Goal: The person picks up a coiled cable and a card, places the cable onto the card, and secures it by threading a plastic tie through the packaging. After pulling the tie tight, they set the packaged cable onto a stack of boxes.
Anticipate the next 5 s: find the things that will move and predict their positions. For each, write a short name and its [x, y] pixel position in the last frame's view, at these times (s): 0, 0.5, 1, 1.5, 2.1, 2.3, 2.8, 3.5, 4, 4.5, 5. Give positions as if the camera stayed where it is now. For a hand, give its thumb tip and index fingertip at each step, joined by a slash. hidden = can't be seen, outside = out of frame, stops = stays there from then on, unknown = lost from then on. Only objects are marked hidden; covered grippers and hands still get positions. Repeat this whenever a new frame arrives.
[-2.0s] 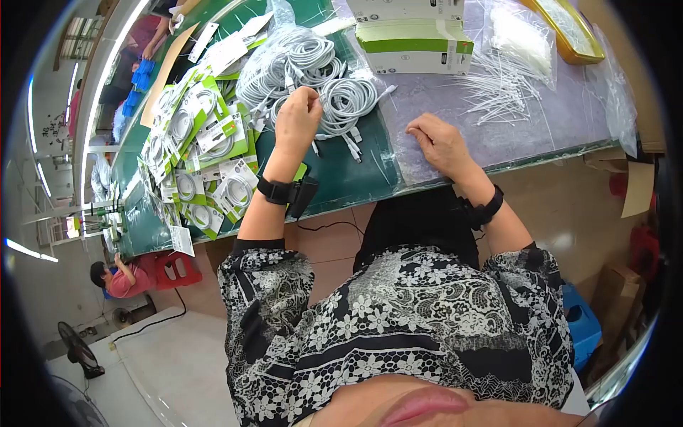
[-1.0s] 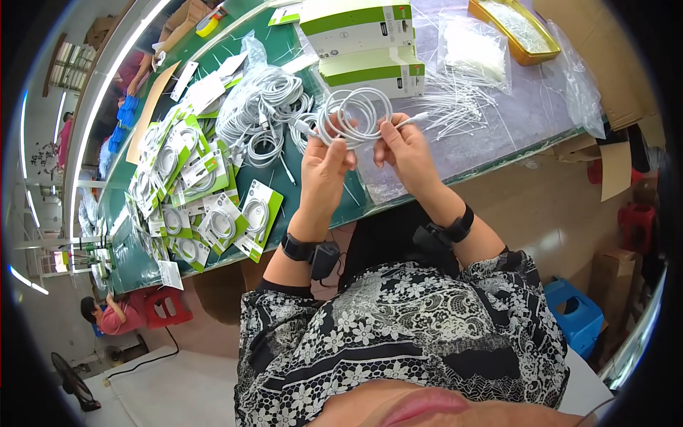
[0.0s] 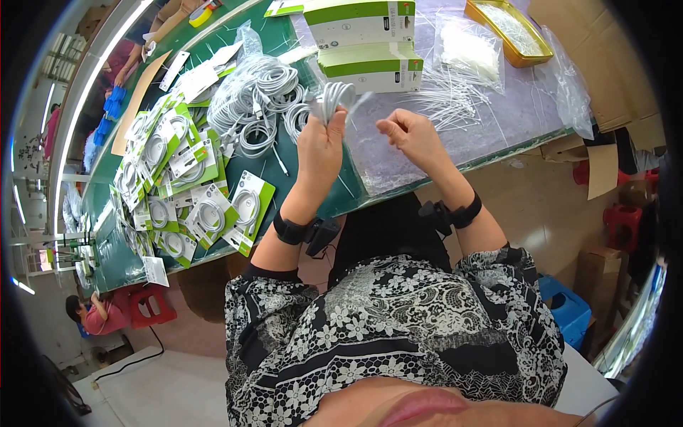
coiled white USB cable: [336, 101] [372, 93] [362, 121] [353, 117] [364, 122] [364, 124] [361, 125] [385, 147] [394, 170] [385, 132] [372, 117]
left hand: [343, 118]/[338, 112] [357, 140]/[358, 127] [337, 131]/[354, 119] [333, 133]/[348, 119] [348, 142]/[362, 126] [347, 146]/[362, 129] [332, 143]/[353, 128] [375, 158]/[395, 161] [391, 165]/[393, 163] [372, 133]/[374, 132] [355, 120]/[363, 118]
right hand: [379, 122]/[375, 118] [409, 99]/[390, 98] [407, 115]/[389, 116] [393, 127]/[387, 128] [399, 126]/[396, 126] [401, 122]/[395, 121] [405, 124]/[395, 132] [395, 132]/[394, 139] [389, 146]/[392, 149] [413, 128]/[409, 123] [391, 153]/[384, 152]

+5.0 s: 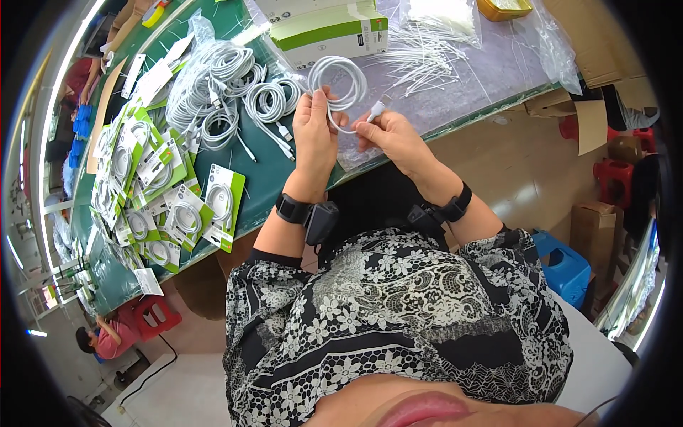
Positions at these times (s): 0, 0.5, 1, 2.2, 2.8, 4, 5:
coiled white USB cable: [337, 85] [351, 94] [377, 69] [346, 57] [352, 72] [317, 120] [295, 61]
green and white packaging card: [329, 36] [329, 36] [329, 36] [321, 66] [336, 81] [324, 123] [330, 62]
left hand: [319, 91]/[327, 87] [335, 91]/[338, 89] [327, 46]/[329, 42] [351, 96]/[344, 72] [342, 96]/[339, 78] [313, 130]/[313, 119] [285, 76]/[314, 81]
right hand: [362, 122]/[354, 121] [377, 106]/[359, 96] [396, 83]/[384, 77] [367, 75]/[356, 68] [380, 101]/[373, 80] [424, 43]/[415, 42] [375, 113]/[376, 110]

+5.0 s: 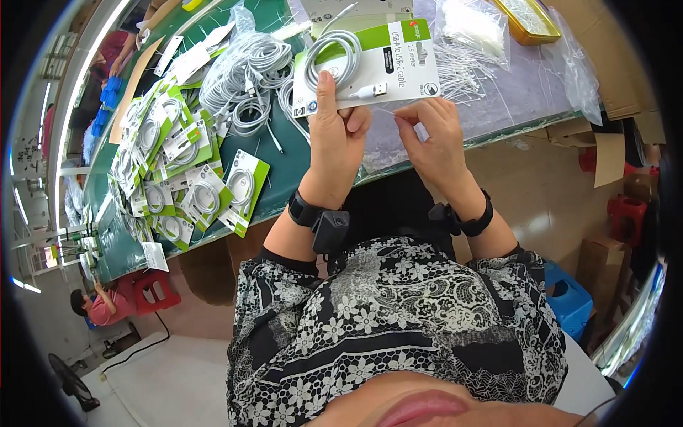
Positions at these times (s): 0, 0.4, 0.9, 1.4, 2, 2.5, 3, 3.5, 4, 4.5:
coiled white USB cable: [333, 61] [341, 62] [345, 66] [355, 68] [352, 75] [371, 79] [376, 97] [397, 105] [461, 157] [475, 172]
green and white packaging card: [365, 66] [369, 67] [371, 68] [382, 72] [379, 88] [381, 83] [399, 88] [408, 107] [432, 130] [436, 144]
white plastic zip tie: [386, 111] [385, 106] [382, 107] hidden hidden hidden hidden hidden [383, 98] [393, 97]
left hand: [322, 73]/[348, 81] [327, 73]/[354, 83] [329, 78]/[353, 89] [336, 82]/[362, 92] [348, 97]/[369, 96] [359, 106]/[370, 91] [387, 127]/[387, 101] [387, 129]/[387, 105] [408, 153]/[398, 137] [410, 174]/[393, 149]
right hand: [403, 120]/[403, 117] [402, 114]/[404, 113] [397, 115]/[399, 113] [387, 117]/[387, 108] [389, 130]/[383, 121] [397, 113]/[400, 111] [409, 119]/[411, 121] [415, 137]/[413, 138] [416, 151]/[415, 143] [419, 177]/[405, 160]

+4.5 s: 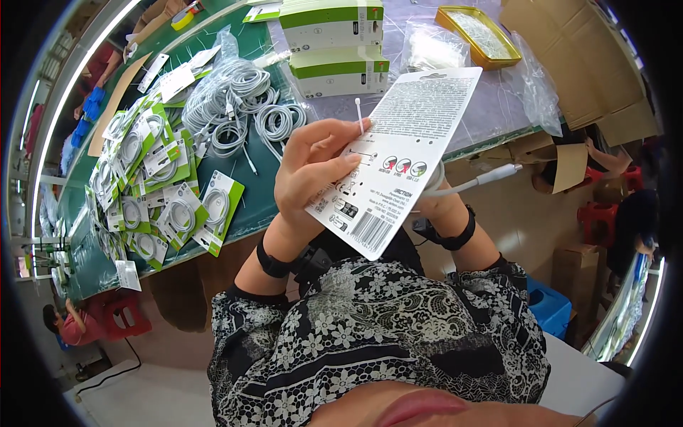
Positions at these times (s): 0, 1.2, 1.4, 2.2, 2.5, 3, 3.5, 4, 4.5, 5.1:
coiled white USB cable: [435, 184] [458, 227] [451, 224] [349, 121] [347, 123] [355, 128] [365, 135] [364, 133] [339, 130] [339, 129]
green and white packaging card: [397, 158] [413, 184] [415, 183] [348, 113] [343, 113] [346, 116] [360, 128] [360, 126] [338, 119] [355, 125]
white plastic zip tie: [360, 115] [375, 167] [379, 172] [366, 137] [365, 138] [368, 138] [363, 141] [359, 145] [355, 148] [360, 151]
left hand: [375, 181]/[360, 157] [363, 192]/[366, 179] [368, 190]/[366, 174] [338, 144]/[333, 126] [338, 144]/[328, 124] [344, 151]/[328, 131] [348, 161]/[332, 143] [357, 165]/[342, 149] [331, 150]/[321, 128] [334, 154]/[338, 134]
right hand: [384, 192]/[370, 176] [387, 215]/[381, 185] [382, 205]/[380, 183] [378, 141]/[377, 133] [378, 143]/[378, 133] [378, 142]/[378, 131] [379, 145]/[379, 137] [376, 146]/[376, 138] [416, 123]/[419, 114] [374, 161]/[375, 145]

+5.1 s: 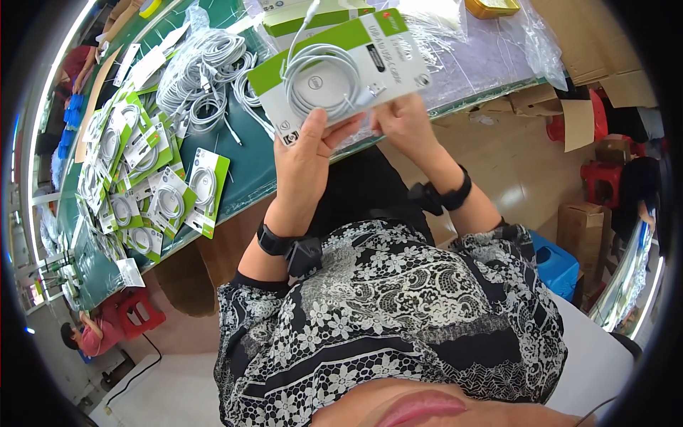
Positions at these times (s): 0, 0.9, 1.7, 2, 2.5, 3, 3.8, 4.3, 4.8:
coiled white USB cable: [321, 82] [327, 91] [336, 102] [331, 105] [334, 115] [349, 102] [359, 108] [358, 115] [345, 112]
green and white packaging card: [339, 75] [332, 85] [348, 97] [345, 105] [347, 125] [356, 102] [336, 113] [334, 118] [324, 116]
white plastic zip tie: [348, 104] [350, 110] [356, 127] [345, 135] [331, 144] hidden hidden hidden hidden
left hand: [318, 110]/[321, 88] [316, 116]/[319, 91] [326, 126]/[334, 111] [318, 123]/[320, 109] [313, 118]/[315, 107] [315, 120]/[324, 107] [324, 128]/[332, 116] [323, 133]/[316, 110] [318, 129]/[317, 109]
right hand: [367, 115]/[366, 97] [382, 114]/[357, 107] [363, 131]/[356, 118] [359, 132]/[353, 121] [352, 151]/[342, 151] [392, 109]/[367, 103] [354, 139]/[352, 122] [361, 144]/[355, 119] [356, 141]/[352, 109]

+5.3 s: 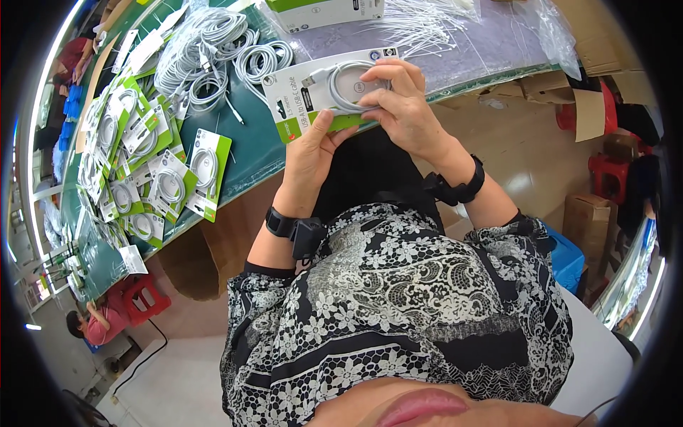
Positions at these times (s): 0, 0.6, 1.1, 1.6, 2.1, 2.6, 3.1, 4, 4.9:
coiled white USB cable: [357, 86] [342, 95] [323, 101] [330, 64] hidden hidden hidden [357, 56] [356, 68]
green and white packaging card: [331, 94] [327, 98] [312, 104] [328, 70] [270, 42] [267, 45] [265, 45] [341, 60] [331, 72]
white plastic zip tie: hidden [373, 106] [350, 110] hidden hidden hidden hidden [398, 76] hidden
white plastic zip tie: hidden hidden [405, 54] [394, 58] [326, 76] [319, 75] [318, 77] [359, 121] [354, 132]
left hand: [324, 110]/[326, 93] [316, 115]/[313, 97] [296, 119]/[290, 101] [298, 88]/[304, 77] [277, 76]/[282, 76] [275, 80]/[279, 79] [272, 81]/[277, 79] [320, 81]/[332, 68] [326, 100]/[327, 79]
right hand: [368, 116]/[367, 105] [388, 97]/[386, 81] [414, 50]/[411, 40] [401, 68]/[399, 63] [375, 81]/[371, 78] [363, 83]/[359, 78] [362, 84]/[358, 79] [394, 103]/[390, 88] [379, 108]/[361, 97]

